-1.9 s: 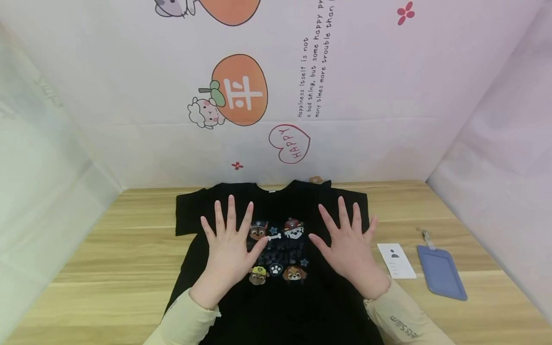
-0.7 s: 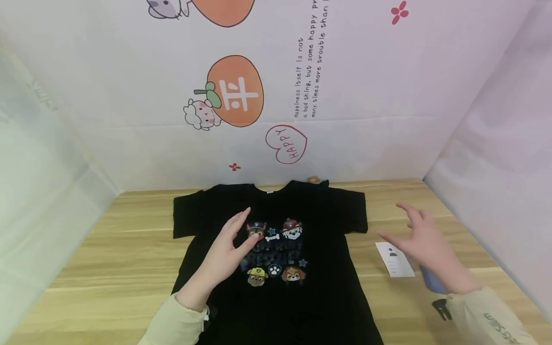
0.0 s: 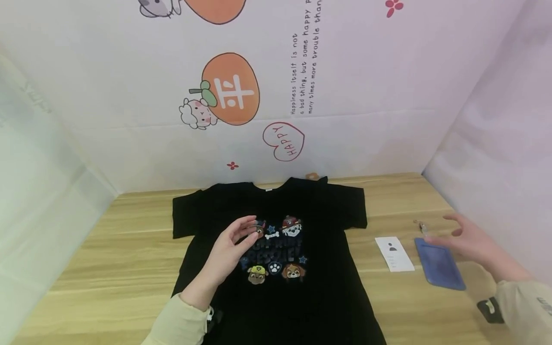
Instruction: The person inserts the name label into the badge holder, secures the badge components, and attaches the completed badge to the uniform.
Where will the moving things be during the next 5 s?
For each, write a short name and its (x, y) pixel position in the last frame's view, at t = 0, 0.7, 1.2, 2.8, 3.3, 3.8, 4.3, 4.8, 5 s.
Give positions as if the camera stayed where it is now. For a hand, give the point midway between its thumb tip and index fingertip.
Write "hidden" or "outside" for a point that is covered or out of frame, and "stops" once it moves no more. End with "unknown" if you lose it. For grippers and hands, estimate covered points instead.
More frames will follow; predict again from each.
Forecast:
blue badge holder frame with clear window: (440, 265) (443, 268) (441, 269) (435, 262) (410, 253) (379, 243) (342, 239) (322, 237) (317, 239)
metal badge pin with clear strap: (423, 229) (423, 229) (423, 229) (427, 232) (404, 220) (380, 208) (348, 205) (335, 208) (331, 210)
left hand: (263, 225) (276, 229) (282, 230) (306, 231) (308, 232) (310, 232) (318, 232) (316, 231) (313, 230)
right hand: (443, 226) (439, 240) (433, 244) (444, 242) unknown

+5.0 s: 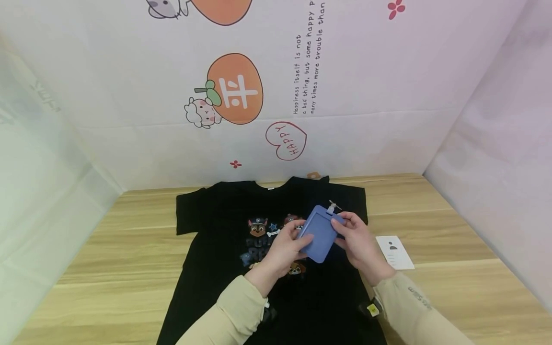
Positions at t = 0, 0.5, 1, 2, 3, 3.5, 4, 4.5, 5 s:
blue badge holder frame with clear window: (319, 234) (312, 243) (308, 248) (301, 263) (299, 255) (299, 250) (295, 248) (295, 248) (294, 236)
metal badge pin with clear strap: (332, 208) (321, 213) (323, 219) (328, 243) (321, 237) (316, 232) (308, 243) stops
left hand: (314, 228) (311, 225) (308, 229) (307, 241) (295, 229) (302, 235) (301, 237) (305, 242) (307, 234)
right hand: (340, 218) (331, 224) (344, 219) (336, 236) (334, 232) (329, 229) (319, 244) (314, 243) (316, 250)

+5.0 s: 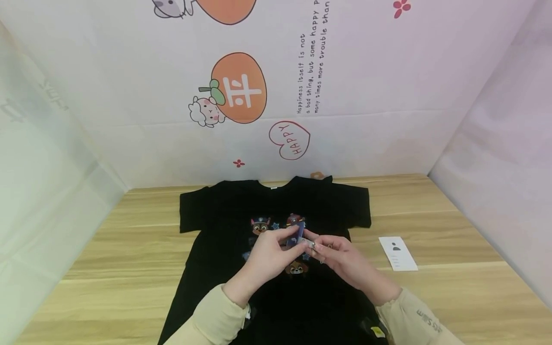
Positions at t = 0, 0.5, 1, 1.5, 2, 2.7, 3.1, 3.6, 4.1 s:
blue badge holder frame with clear window: (297, 236) (294, 240) (293, 238) (288, 242) (287, 236) (278, 254) (283, 257) (284, 262) (273, 261)
metal badge pin with clear strap: (309, 244) (308, 253) (309, 261) (303, 246) (311, 245) (308, 252) (313, 245) (309, 234) (319, 227)
left hand: (310, 233) (309, 241) (307, 246) (294, 236) (296, 232) (292, 236) (288, 238) (290, 243) (279, 240)
right hand: (318, 250) (319, 260) (316, 264) (318, 256) (317, 248) (324, 261) (321, 249) (323, 243) (336, 229)

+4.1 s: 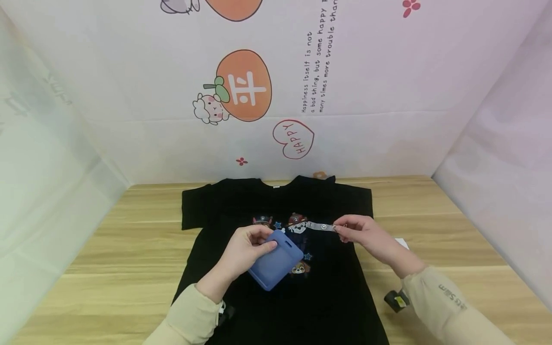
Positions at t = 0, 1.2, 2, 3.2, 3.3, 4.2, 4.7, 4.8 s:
blue badge holder frame with clear window: (275, 261) (265, 257) (268, 259) (273, 260) (273, 260) (280, 264) (287, 274) (288, 277)
metal badge pin with clear strap: (323, 227) (314, 267) (315, 259) stops
left hand: (281, 240) (271, 237) (274, 239) (279, 238) (279, 237) (287, 241) (296, 247) (299, 250)
right hand: (340, 230) (325, 257) (320, 250) (321, 234) (322, 233) (326, 241) (314, 275) (312, 279)

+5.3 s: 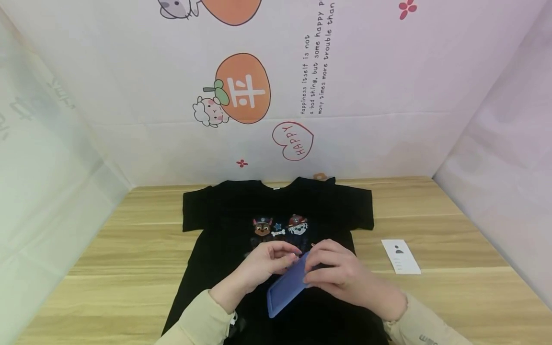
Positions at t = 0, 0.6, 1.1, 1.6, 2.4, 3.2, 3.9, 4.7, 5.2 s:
blue badge holder frame with clear window: (288, 286) (292, 268) (298, 262) (300, 268) (296, 262) stops
left hand: (303, 255) (285, 244) (283, 246) (287, 255) (284, 250) stops
right hand: (311, 284) (317, 262) (316, 255) (318, 251) (316, 245) (319, 250) (318, 249) (324, 251) (326, 252)

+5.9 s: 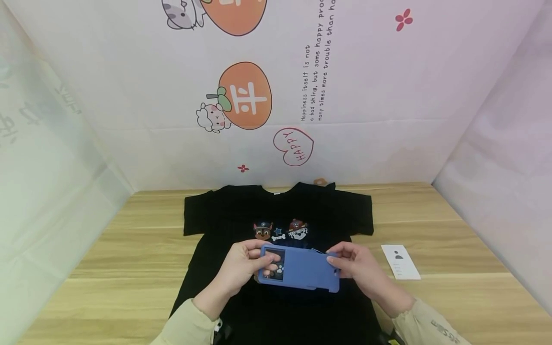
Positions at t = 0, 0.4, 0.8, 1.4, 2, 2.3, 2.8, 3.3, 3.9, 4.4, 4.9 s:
blue badge holder frame with clear window: (288, 266) (287, 266) (287, 266) (284, 263) (281, 259) (280, 258) (281, 260) stops
blue badge holder back cover: (311, 269) (314, 270) (318, 271) (325, 267) (339, 266) (340, 276) (337, 299) (333, 298) stops
left hand: (280, 251) (279, 251) (278, 252) (276, 249) (271, 246) (270, 245) (270, 247) stops
right hand: (332, 256) (334, 257) (338, 258) (345, 253) (360, 253) (358, 261) (348, 276) (341, 271) (343, 269) (347, 266) (360, 257)

